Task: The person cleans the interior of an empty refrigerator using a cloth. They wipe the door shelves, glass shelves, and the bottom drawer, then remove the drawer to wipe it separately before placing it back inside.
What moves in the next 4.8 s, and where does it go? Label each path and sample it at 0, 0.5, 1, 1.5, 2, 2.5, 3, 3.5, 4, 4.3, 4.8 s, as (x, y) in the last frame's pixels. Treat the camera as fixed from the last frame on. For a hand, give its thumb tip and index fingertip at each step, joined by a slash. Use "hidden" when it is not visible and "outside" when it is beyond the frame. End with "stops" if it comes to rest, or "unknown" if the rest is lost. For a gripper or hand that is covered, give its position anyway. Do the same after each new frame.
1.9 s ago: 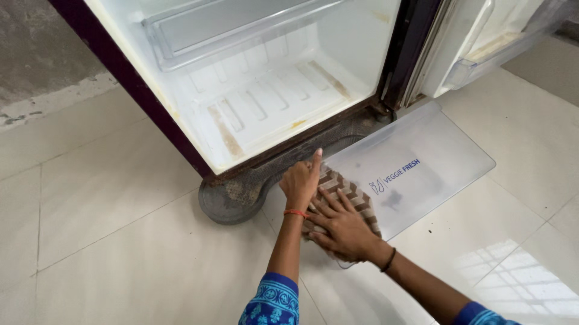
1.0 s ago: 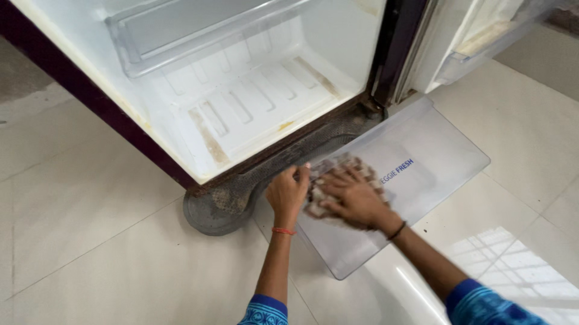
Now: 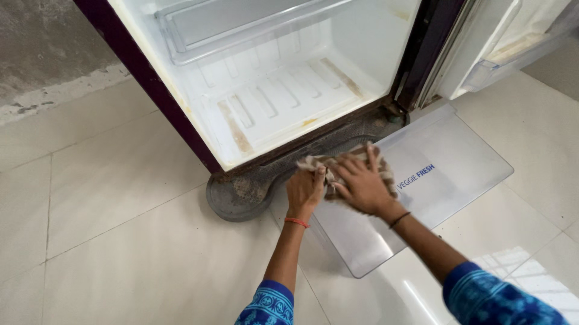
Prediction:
brown zigzag-striped cloth: (351, 176) (438, 144) (343, 249) (465, 161) (384, 199) (454, 163) (375, 216) (425, 159) (380, 217) (458, 158) (372, 203)
left hand: (322, 167)/(315, 186) (326, 169)/(319, 179) (344, 178)/(321, 194) (342, 178)/(320, 180) (344, 173)/(319, 176) (345, 174)/(322, 181) (342, 172)/(320, 178) (343, 173)/(319, 183) (345, 176)/(321, 174) stops
right hand: (338, 179)/(337, 160) (417, 134)/(431, 126) (319, 272)/(313, 244) (448, 156)/(461, 138) (362, 208)/(360, 185) (412, 157)/(423, 139) (363, 211)/(354, 191) (406, 141)/(424, 130) (362, 220)/(353, 196) (467, 148)/(479, 141) (346, 199)/(354, 174)

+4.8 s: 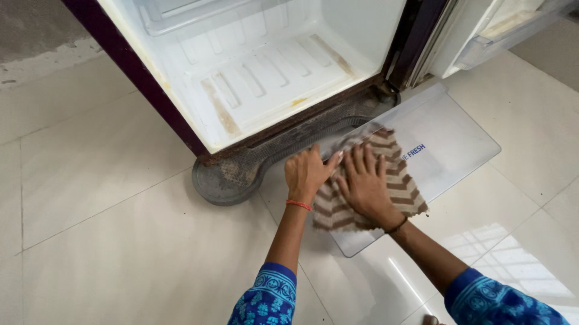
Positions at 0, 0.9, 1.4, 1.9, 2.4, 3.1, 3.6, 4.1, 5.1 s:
brown zigzag-striped cloth: (369, 182) (414, 134) (350, 206) (445, 148) (336, 176) (372, 173) (445, 153) (401, 139) (441, 148)
left hand: (338, 155)/(315, 156) (336, 150)/(315, 160) (343, 150)/(319, 155) (331, 142)/(319, 151) (296, 138)/(305, 130) (328, 142)/(313, 144) (332, 145)/(314, 152) (332, 149)/(310, 158) (337, 151)/(312, 156)
right hand: (342, 178)/(351, 152) (394, 117)/(411, 102) (310, 215)/(313, 181) (440, 146)/(451, 128) (316, 170)/(313, 144) (350, 170)/(358, 146) (437, 150)/(432, 132) (378, 125)/(399, 110) (426, 146)/(438, 130)

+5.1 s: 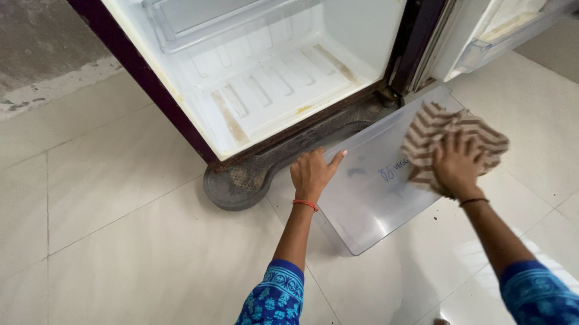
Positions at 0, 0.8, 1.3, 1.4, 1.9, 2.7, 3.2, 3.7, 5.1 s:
brown zigzag-striped cloth: (451, 148) (468, 134) (410, 161) (386, 182) (457, 139) (359, 204) (461, 156) (508, 173) (438, 51)
clear plastic vegetable drawer: (398, 170) (398, 165) (400, 166) (401, 167) (400, 165) (399, 167) (398, 179) (386, 195) (394, 128)
left hand: (345, 153)/(321, 160) (345, 152)/(323, 158) (344, 152)/(323, 153) (341, 151)/(321, 150) (340, 149)/(322, 159) (363, 145)/(336, 160) (354, 162)/(329, 165) (325, 176)/(303, 178) (325, 20)/(325, 46)
right hand: (435, 147)/(446, 130) (464, 125)/(481, 109) (350, 187)/(350, 158) (341, 215)/(334, 188) (437, 131)/(446, 113) (323, 213)/(324, 185) (445, 154)/(455, 133) (525, 144)/(511, 149) (437, 36)/(433, 13)

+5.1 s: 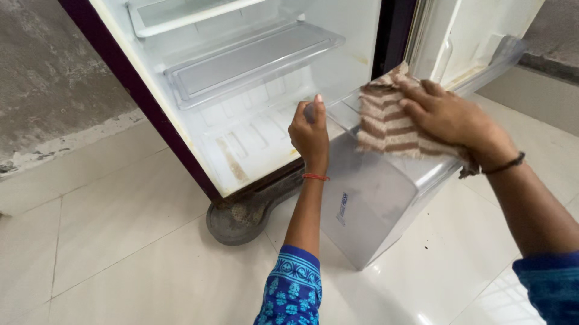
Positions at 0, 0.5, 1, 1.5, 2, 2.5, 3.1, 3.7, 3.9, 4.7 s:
brown zigzag-striped cloth: (407, 117) (372, 125) (413, 157) (387, 116) (429, 150) (423, 144) (400, 212) (343, 201) (344, 211) (349, 211)
clear plastic vegetable drawer: (380, 176) (381, 183) (378, 175) (381, 185) (382, 181) (369, 191) (325, 210) (347, 215) (368, 211) (380, 206)
left hand: (319, 97)/(321, 114) (325, 97)/(326, 109) (320, 92)/(325, 116) (321, 95)/(323, 112) (322, 90)/(325, 111) (288, 117)/(295, 130) (259, 226)/(237, 187) (259, 248)/(256, 228) (280, 245)/(279, 235) (315, 180)/(302, 170)
right hand: (404, 108)/(400, 91) (335, 127)/(316, 115) (415, 182)/(386, 147) (359, 105)/(352, 84) (447, 166)/(425, 135) (420, 113)/(408, 100) (376, 191)/(376, 165) (316, 210)/(316, 177) (316, 215)/(314, 188) (321, 219)/(322, 193)

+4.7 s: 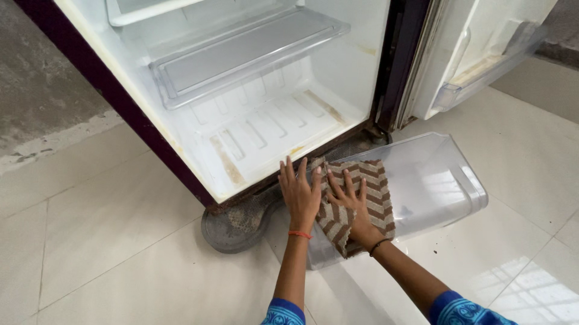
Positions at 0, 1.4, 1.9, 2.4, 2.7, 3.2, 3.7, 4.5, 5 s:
brown zigzag-striped cloth: (355, 203) (445, 173) (340, 202) (439, 171) (367, 200) (396, 159) (345, 198) (379, 180) (443, 152)
clear plastic vegetable drawer: (389, 199) (380, 195) (385, 190) (384, 191) (389, 189) (388, 184) (389, 185) (387, 187) (382, 191)
left hand: (319, 172)/(304, 161) (312, 167)/(306, 174) (307, 165)/(308, 175) (316, 168)/(308, 175) (309, 169)/(309, 171) (305, 167)/(311, 170) (301, 169)/(311, 184) (314, 171)/(309, 169) (328, 182)/(312, 170)
right hand: (325, 212)/(326, 185) (423, 165)/(431, 148) (316, 198)/(316, 174) (423, 170)/(431, 152) (345, 204)/(348, 181) (369, 145)/(376, 129) (324, 208)/(322, 188) (358, 178)/(360, 158) (437, 133)/(445, 128)

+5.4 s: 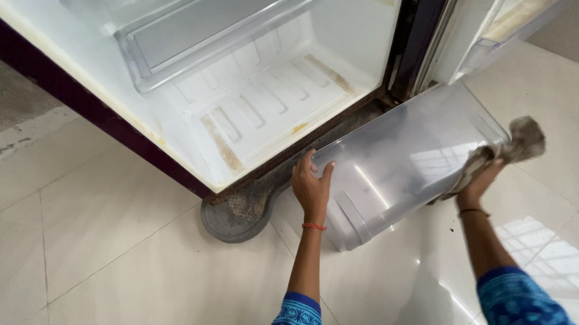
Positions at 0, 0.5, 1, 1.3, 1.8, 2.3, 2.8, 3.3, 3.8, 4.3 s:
brown zigzag-striped cloth: (493, 158) (385, 229) (375, 186) (371, 172) (360, 182) (260, 135) (299, 96) (304, 68) (266, 77) (223, 113)
clear plastic vegetable drawer: (400, 170) (404, 169) (403, 162) (404, 165) (400, 162) (393, 159) stops
left hand: (335, 164)/(316, 151) (335, 166)/(313, 152) (342, 177)/(338, 166) (350, 183)/(334, 166) (344, 190)/(337, 184) (245, 140)/(222, 123) (298, 105)/(287, 94) (306, 72)/(299, 62) (264, 86)/(253, 70) (224, 130)/(201, 118)
right hand: (493, 153)/(486, 144) (368, 225)/(367, 211) (348, 187)/(350, 168) (353, 177)/(345, 165) (347, 166)/(336, 150) (259, 131)/(248, 118) (300, 108)/(294, 93) (306, 70)/(302, 58) (259, 74)/(263, 65) (213, 122)/(203, 110)

